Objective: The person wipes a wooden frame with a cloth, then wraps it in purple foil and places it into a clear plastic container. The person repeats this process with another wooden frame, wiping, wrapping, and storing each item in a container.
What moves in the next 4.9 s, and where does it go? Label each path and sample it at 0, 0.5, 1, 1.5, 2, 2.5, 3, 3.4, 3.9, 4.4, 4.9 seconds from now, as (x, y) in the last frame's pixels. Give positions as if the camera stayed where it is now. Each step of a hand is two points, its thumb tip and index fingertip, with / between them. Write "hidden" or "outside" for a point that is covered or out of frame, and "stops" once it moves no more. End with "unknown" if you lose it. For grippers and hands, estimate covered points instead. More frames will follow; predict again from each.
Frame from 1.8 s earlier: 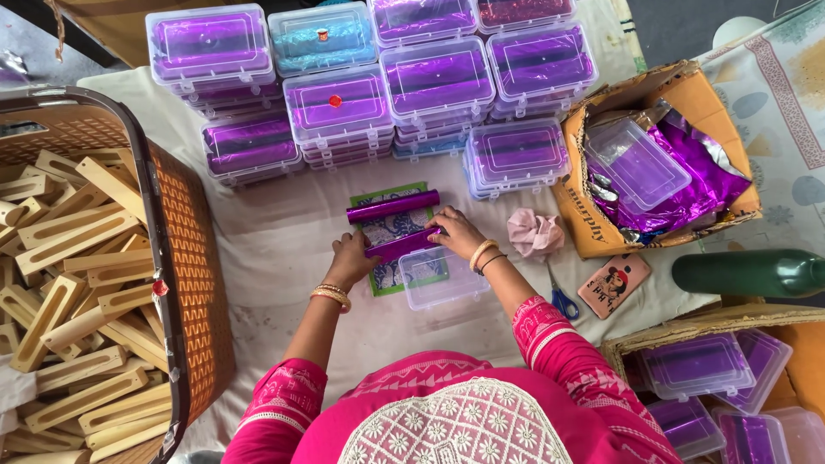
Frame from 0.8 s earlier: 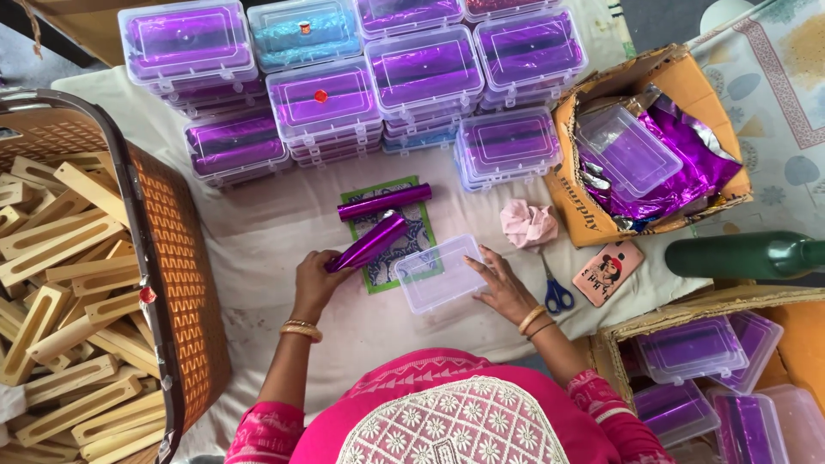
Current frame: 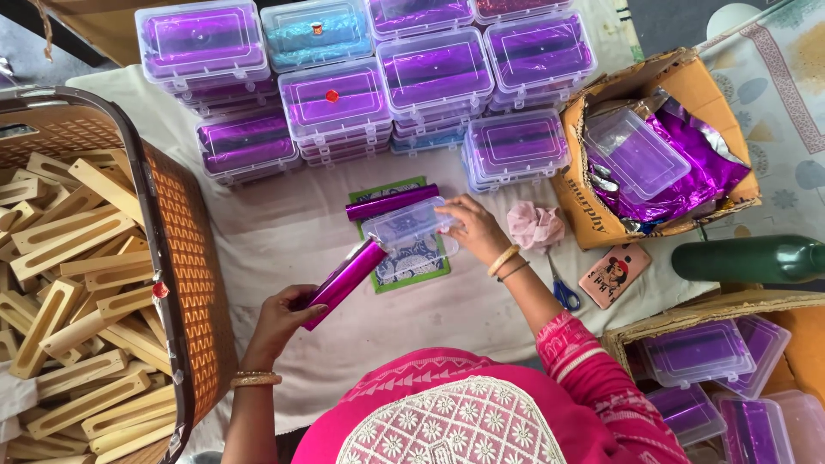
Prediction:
purple foil-wrapped frame: (343, 282) (408, 256) (423, 252) (423, 253) (421, 254) (414, 253) stops
purple foil-wrapped frame: (392, 201) (392, 201) (392, 201) (392, 201) (392, 201) (392, 201) (399, 200) (399, 203) (371, 207) (321, 259) (395, 232)
left hand: (323, 309)/(320, 291) (385, 274)/(378, 259) (399, 266)/(390, 258) (396, 262)/(395, 252) (393, 260)/(393, 248) (374, 277)/(376, 265) (368, 216)/(367, 196) (373, 222)/(370, 203) (350, 232)/(341, 218) (305, 290)/(300, 277) (372, 257)/(364, 243)
right hand: (441, 231)/(436, 209) (431, 210)/(432, 198) (430, 208)/(435, 197) (446, 224)/(456, 214) (448, 245)/(444, 233) (448, 245)/(449, 233) (468, 241)/(461, 232) (467, 252)/(465, 232) (454, 238)/(450, 223) (431, 185)/(429, 180) (414, 169)/(419, 164)

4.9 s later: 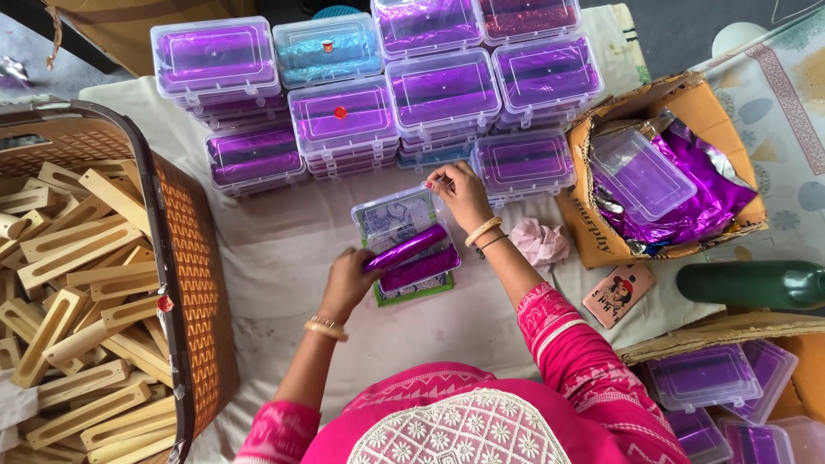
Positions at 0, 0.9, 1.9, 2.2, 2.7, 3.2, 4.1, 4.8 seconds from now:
purple foil-wrapped frame: (420, 271) (420, 271) (420, 271) (420, 271) (420, 271) (431, 268) (426, 263) (458, 268)
purple foil-wrapped frame: (406, 247) (423, 244) (424, 238) (421, 240) (424, 241) (417, 243) (419, 241) (453, 242)
clear plastic container: (407, 245) (414, 241) (414, 241) (414, 241) (414, 241) (414, 241) (421, 252) (452, 254)
left hand: (381, 271)/(374, 257) (384, 253)/(389, 246) (385, 260)/(396, 240) (386, 255)/(397, 237) (383, 262)/(390, 252) (409, 280)/(400, 269) (410, 277)/(371, 246) (421, 281)/(408, 248)
right hand: (426, 185)/(431, 180) (448, 240)/(448, 225) (445, 235)/(443, 221) (448, 231)/(443, 221) (459, 233)/(452, 218) (458, 259)/(454, 248) (471, 253)/(463, 244) (510, 269)/(502, 252)

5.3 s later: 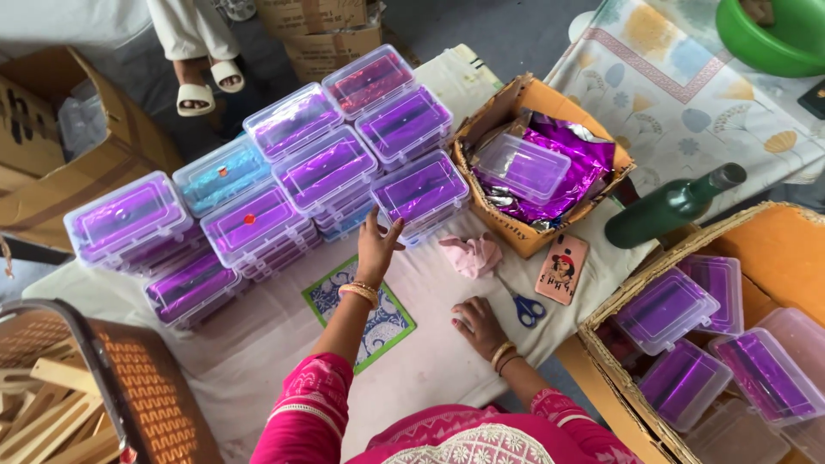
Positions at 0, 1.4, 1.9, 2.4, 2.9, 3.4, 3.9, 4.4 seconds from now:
pink cloth: (472, 255) (472, 255) (451, 245) (417, 301) (433, 308) (393, 304) (332, 353) (378, 318)
slotted wooden frame: hidden hidden hidden hidden outside (348, 338) (367, 326) (355, 339)
left hand: (402, 221)/(376, 204) (315, 436)/(310, 422) outside outside outside (337, 359)/(321, 349) stops
right hand: (455, 322)/(455, 311) (453, 299)/(453, 290) (458, 260)/(471, 254) (426, 324)/(430, 303) (442, 329)/(442, 311) (411, 317)/(409, 303) (358, 353)/(337, 350) (402, 318)/(385, 313)

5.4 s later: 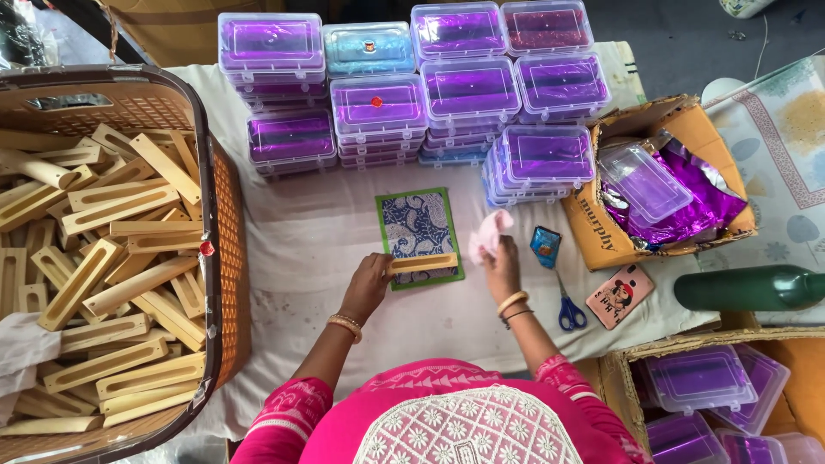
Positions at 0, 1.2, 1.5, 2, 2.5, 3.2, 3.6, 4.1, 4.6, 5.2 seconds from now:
pink cloth: (489, 236) (481, 266) (483, 267) (493, 276) (425, 291) (440, 279) (448, 283) (425, 293) (446, 264) (502, 258)
slotted wooden frame: (423, 263) (417, 255) (417, 255) (417, 255) (417, 255) (417, 255) (417, 255) (417, 255) (420, 254) (429, 246)
slotted wooden frame: (155, 228) (165, 223) (173, 217) (382, 257) (433, 272) (420, 276) (422, 275) (419, 282) stops
left hand: (393, 275)/(391, 259) (132, 228)/(116, 213) (139, 225)/(128, 236) (350, 275)/(346, 261) (402, 290)/(406, 272) (402, 290)/(404, 272) (402, 289)/(403, 271) (406, 299)/(410, 287) (398, 268)/(401, 247) (402, 262)/(404, 248)
right hand: (481, 249)/(489, 242) (490, 285)/(487, 266) (491, 286)/(489, 268) (496, 287)/(499, 276) (432, 291)/(421, 278) (443, 280)/(435, 269) (454, 279)/(441, 268) (432, 302)/(420, 275) (456, 267)/(443, 251) (511, 270)/(508, 241)

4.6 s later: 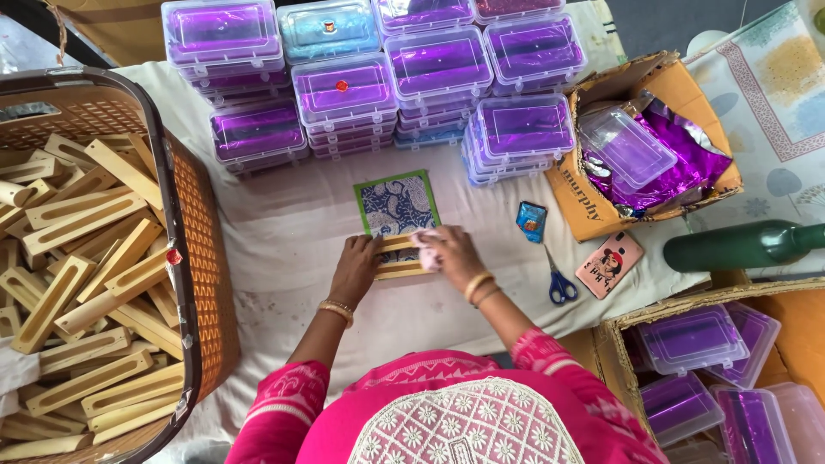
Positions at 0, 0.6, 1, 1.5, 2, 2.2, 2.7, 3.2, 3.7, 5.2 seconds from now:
pink cloth: (427, 249) (482, 238) (419, 264) (472, 251) (447, 266) (496, 250) (493, 257) (492, 256) (492, 256) (471, 258)
slotted wooden frame: (400, 241) (407, 232) (416, 258) (399, 217) (413, 218) (413, 218) (413, 218) (413, 218) (413, 218) hidden
slotted wooden frame: (404, 269) (404, 269) (404, 269) (404, 269) (415, 266) (405, 260) (403, 213) (406, 212) (406, 215) (375, 220)
clear container of purple foil sheets: (692, 338) (692, 338) (692, 338) (692, 338) (692, 338) (692, 338) (692, 338) (692, 338) (692, 338) (672, 330)
left hand: (378, 257)/(379, 235) (381, 250)/(382, 236) (388, 261)/(400, 260) (378, 243)/(383, 227) (395, 287)/(394, 273) (389, 270)/(395, 265) (380, 220)/(384, 211) (390, 236)/(385, 214) (386, 236)/(384, 219) (373, 305)/(367, 284)
right hand: (438, 250)/(423, 235) (493, 249)/(488, 220) (430, 263)/(414, 247) (486, 264)/(479, 236) (452, 277)/(437, 267) (500, 266)/(492, 242) (488, 279)/(489, 253) (487, 279)/(487, 253) (486, 278)/(487, 252) (677, 339)/(691, 346)

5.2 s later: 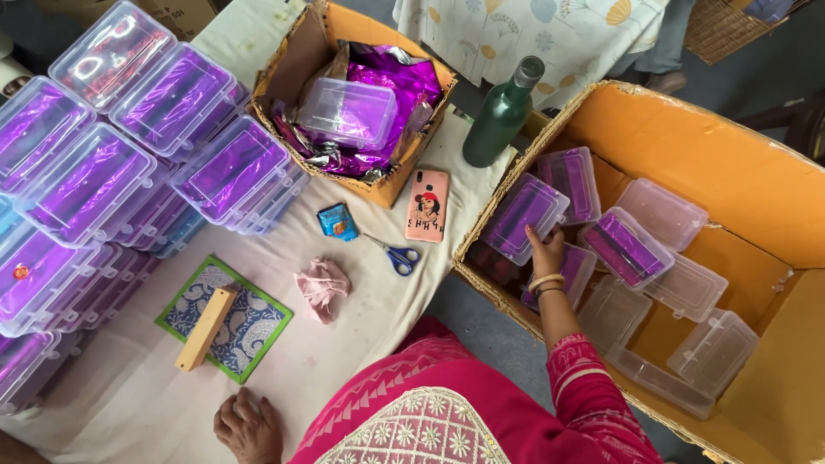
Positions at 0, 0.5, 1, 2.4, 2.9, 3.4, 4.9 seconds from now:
clear container of purple foil sheets: (525, 219) (532, 216) (535, 213) hidden hidden hidden (496, 266)
left hand: (265, 400)/(243, 389) (265, 399)/(244, 388) (264, 402)/(243, 389) (260, 413)/(237, 405) (260, 412)/(237, 402) (255, 409)/(232, 400) (219, 384)/(222, 382)
right hand: (528, 227)/(546, 221) (538, 220)/(558, 216) (553, 219)/(569, 217) unknown

